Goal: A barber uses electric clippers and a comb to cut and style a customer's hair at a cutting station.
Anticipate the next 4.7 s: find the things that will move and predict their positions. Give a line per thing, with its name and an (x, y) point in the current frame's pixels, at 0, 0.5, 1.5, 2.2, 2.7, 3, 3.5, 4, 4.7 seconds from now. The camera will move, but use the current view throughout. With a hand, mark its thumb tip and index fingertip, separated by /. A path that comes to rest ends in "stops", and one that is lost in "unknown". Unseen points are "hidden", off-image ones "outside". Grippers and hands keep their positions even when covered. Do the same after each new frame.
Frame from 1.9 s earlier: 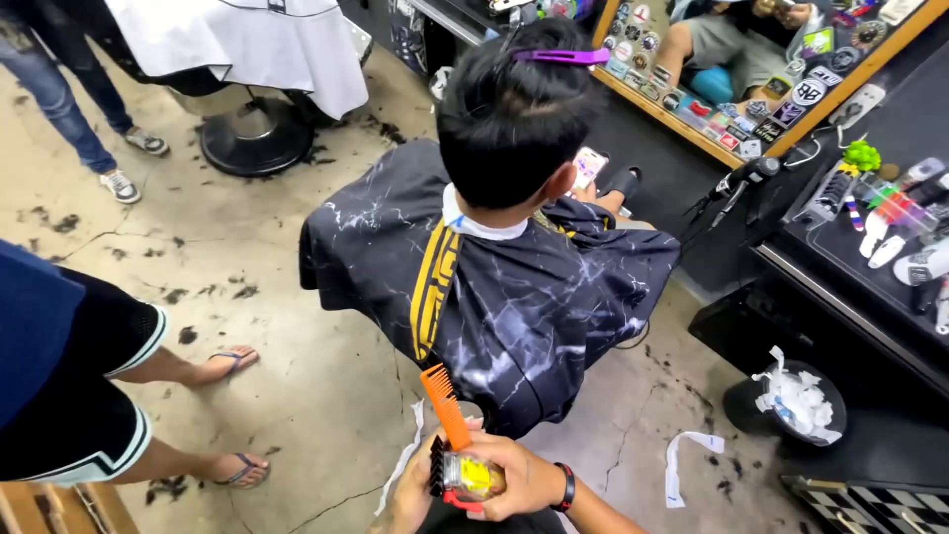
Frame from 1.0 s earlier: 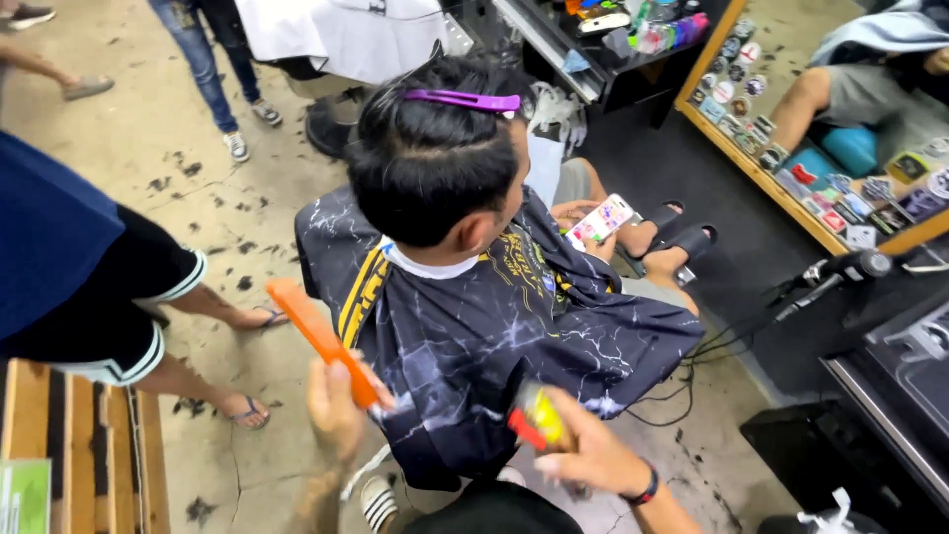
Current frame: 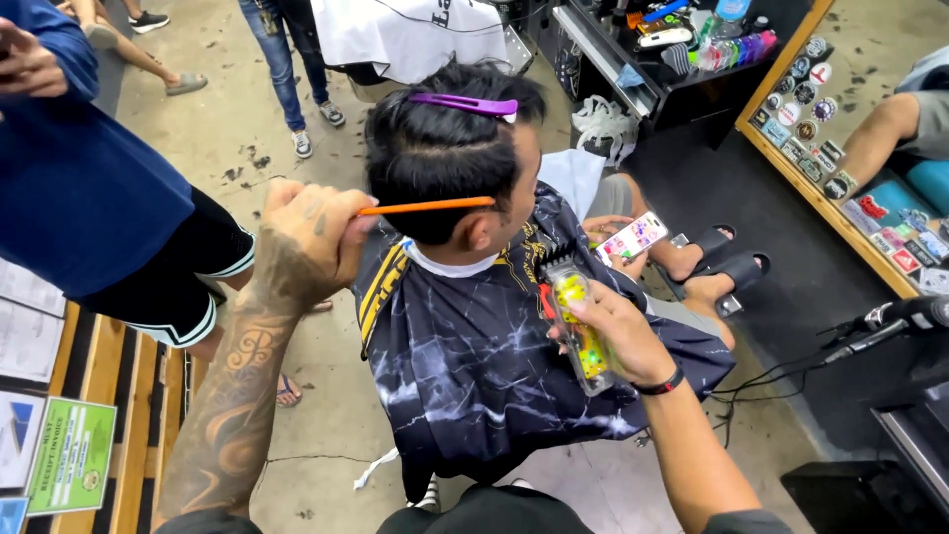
orange comb: (424, 206) (546, 163) (366, 139) (364, 162) (290, 166) (431, 151) (464, 159) (465, 181) (448, 177)
clear and yellow electric clippers: (578, 325) (584, 382) (628, 472) (612, 467) (580, 364) (569, 275) (551, 266) (521, 252) (530, 263)
left hand: (373, 215)/(375, 203) (503, 211)/(510, 223) (365, 147)/(375, 159) (366, 176)/(373, 190) (308, 196)/(325, 206) (375, 187)/(381, 168) (419, 181)/(401, 187) (428, 200)/(408, 208) (410, 200)/(392, 206)
right hand: (573, 304)/(558, 296) (602, 360)/(570, 356) (660, 464)/(630, 417) (644, 456)/(612, 418) (574, 344)/(569, 331) (556, 252)/(560, 254) (523, 250)/(528, 233) (490, 245)/(497, 217) (496, 258)/(508, 228)

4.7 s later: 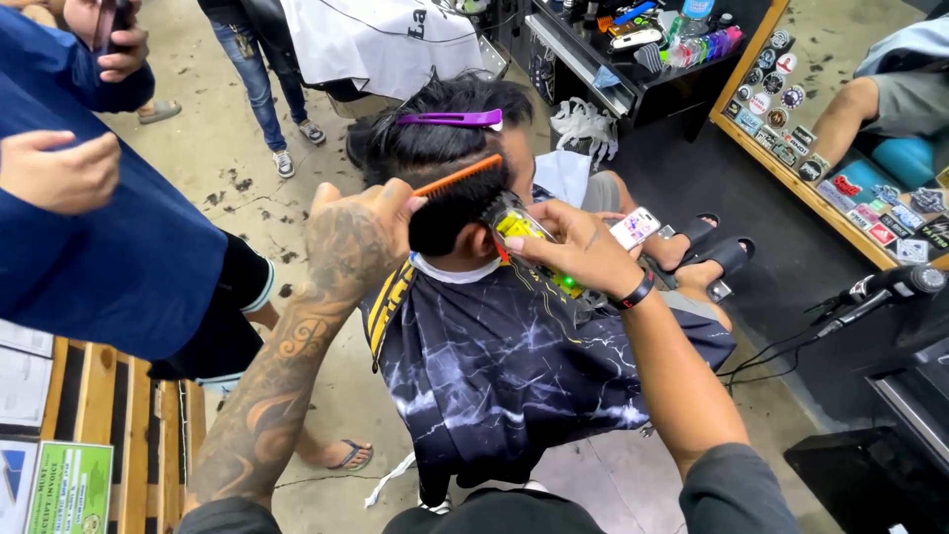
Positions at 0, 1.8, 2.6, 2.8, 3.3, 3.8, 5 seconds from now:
orange comb: (455, 177) (421, 258) (448, 168) (448, 180) (431, 233) (462, 157) (454, 180)
clear and yellow electric clippers: (540, 254) (553, 386) (472, 311) (478, 302) (483, 280) (475, 304) (534, 255)
left hand: (421, 202)/(402, 209) (387, 256)/(376, 253) (406, 199)/(394, 205) (409, 207)/(395, 217) (404, 243)/(392, 248) (418, 191)/(401, 199) (417, 198)/(399, 205)
right hand: (508, 250)/(514, 223) (554, 396)/(543, 370) (467, 284)/(462, 278) (473, 268)/(464, 263) (476, 253)/(470, 244) (471, 266)/(461, 267) (502, 254)/(517, 221)

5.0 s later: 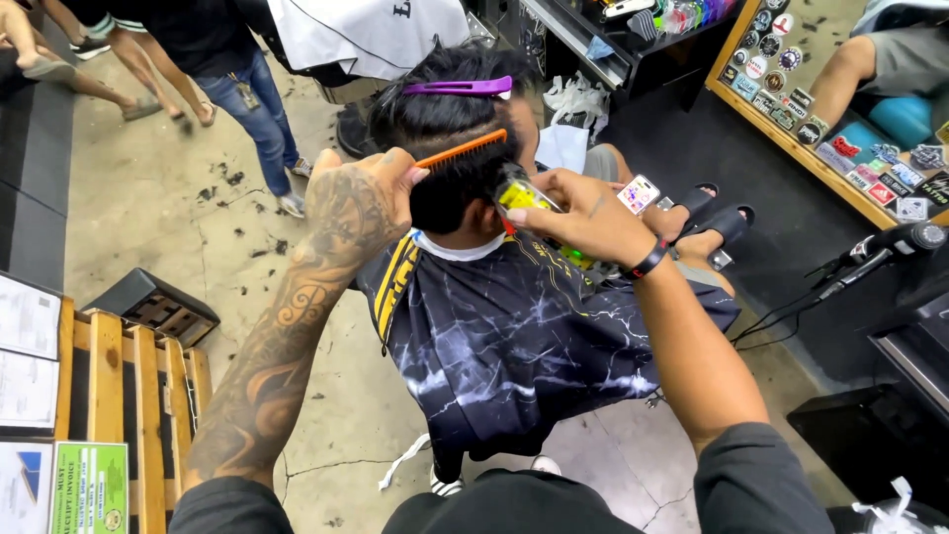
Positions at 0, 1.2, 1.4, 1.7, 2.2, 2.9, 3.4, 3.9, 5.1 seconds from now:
orange comb: (458, 150) (471, 267) (491, 145) (479, 152) (503, 148) (499, 232) (470, 174) (436, 139) (395, 165)
clear and yellow electric clippers: (543, 221) (579, 233) (570, 231) (551, 223) (561, 242) (568, 239) (535, 211) (546, 222) (466, 291)
left hand: (422, 169)/(404, 178) (434, 248)/(421, 258) (446, 174)/(427, 186) (446, 171)/(424, 188) (458, 173)/(439, 189) (451, 229)/(441, 242) (448, 191)/(427, 208) (399, 175)/(385, 182) (344, 178)/(343, 175)
right hand: (511, 221)/(524, 189) (546, 225)/(546, 204) (546, 223)/(544, 211) (525, 210)/(519, 190) (542, 224)/(535, 218) (544, 224)/(539, 215) (513, 213)/(511, 183) (518, 223)/(533, 194) (456, 267)/(466, 253)

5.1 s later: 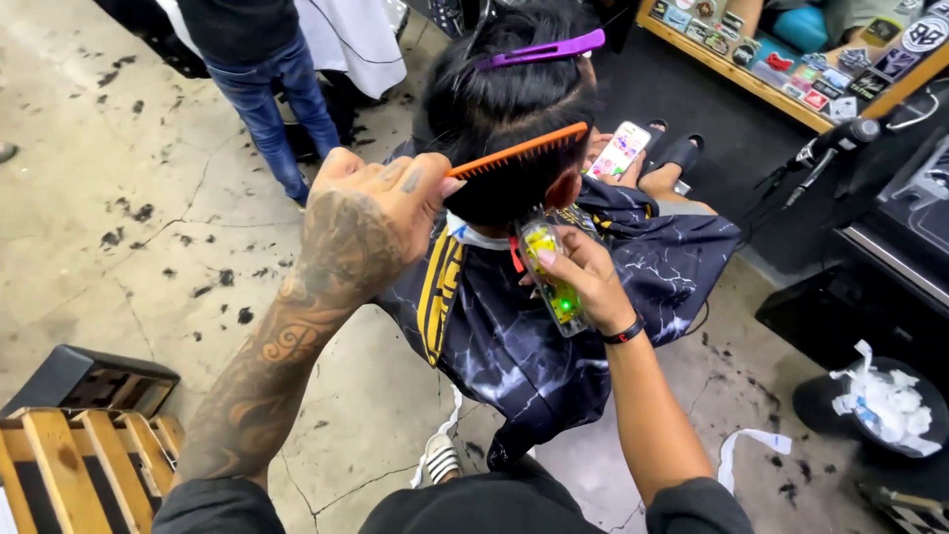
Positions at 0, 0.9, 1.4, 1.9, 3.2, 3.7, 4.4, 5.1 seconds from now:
orange comb: (513, 153) (486, 227) (507, 160) (469, 309) (489, 194) (483, 166) (484, 164) (501, 176)
clear and yellow electric clippers: (552, 276) (554, 270) (553, 275) (543, 286) (515, 263) (515, 270) (508, 276) (526, 277)
left hand: (453, 181)/(444, 178) (447, 241)/(443, 251) (457, 187)/(446, 189) (430, 273)/(429, 282) (438, 200)/(432, 198) (432, 171)/(424, 167) (434, 168)/(426, 163) (443, 184)/(439, 179)
right hand: (541, 253)/(535, 236) (544, 257)/(538, 230) (536, 252)/(535, 231) (523, 271)/(533, 244) (502, 257)/(522, 224) (507, 258)/(524, 237) (497, 257)/(520, 241) (516, 255)/(528, 239)

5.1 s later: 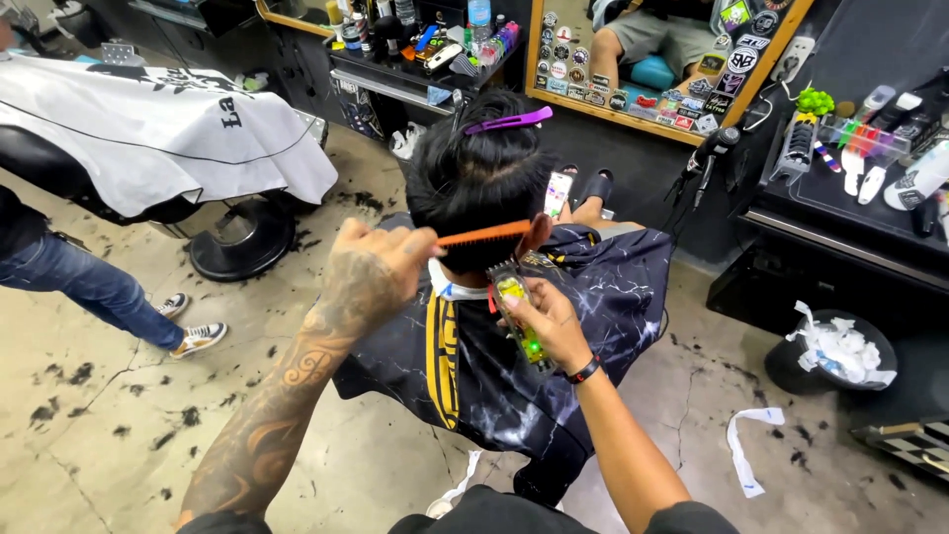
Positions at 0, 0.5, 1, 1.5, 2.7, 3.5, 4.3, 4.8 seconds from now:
orange comb: (482, 234) (467, 334) (460, 254) (494, 219) (462, 242) (473, 227) (465, 243) (466, 223)
clear and yellow electric clippers: (520, 316) (527, 313) (515, 297) (536, 304) (494, 322) (497, 313) (478, 306) (479, 319)
left hand: (434, 253)/(430, 250) (438, 310)/(433, 319) (435, 271)/(432, 276) (456, 245)/(447, 244) (407, 252)/(405, 252) (432, 233)/(423, 232) (432, 245)/(421, 241) (428, 221)/(420, 217)
right hand: (507, 299)/(511, 284) (511, 301)/(514, 282) (498, 293)/(501, 266) (520, 288)/(515, 272) (487, 311)/(494, 290) (492, 295)/(500, 278) (468, 290)/(488, 267) (471, 298)/(489, 284)

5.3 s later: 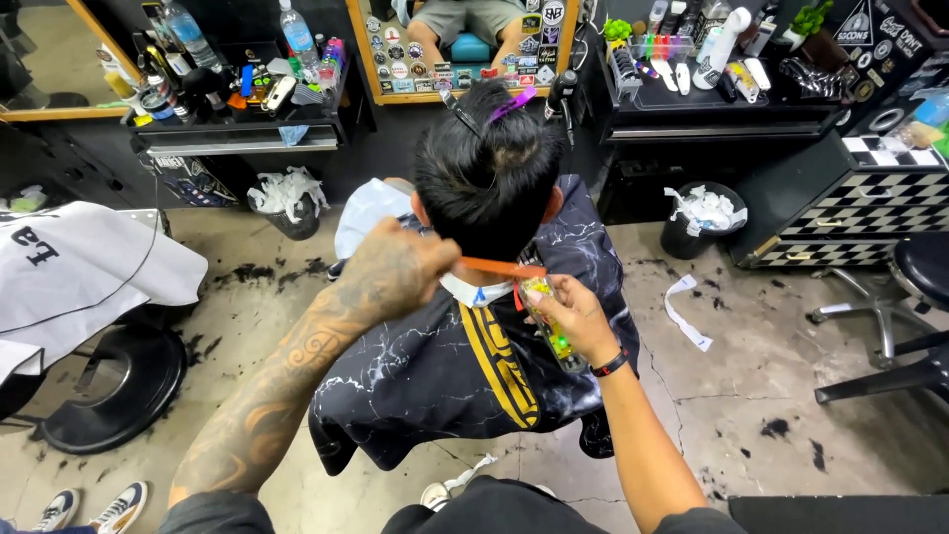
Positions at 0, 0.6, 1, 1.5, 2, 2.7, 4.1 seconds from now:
orange comb: (498, 267) (464, 273) (489, 210) (432, 326) (472, 224) (462, 209) (406, 279)
clear and yellow electric clippers: (549, 319) (525, 313) (522, 316) (505, 345) (489, 304) (463, 315) (426, 325)
left hand: (449, 267)/(441, 270) (443, 274)/(430, 277) (445, 214)/(430, 217) (418, 303)/(403, 300) (437, 217)/(417, 219) (424, 191)/(410, 193) (390, 230)/(388, 223)
right hand: (529, 293)/(535, 280) (509, 295)/(517, 276) (507, 291)/(517, 275) (492, 309)/(496, 308) (476, 285)/(494, 267) (461, 289)/(478, 281) (426, 288)/(450, 295)

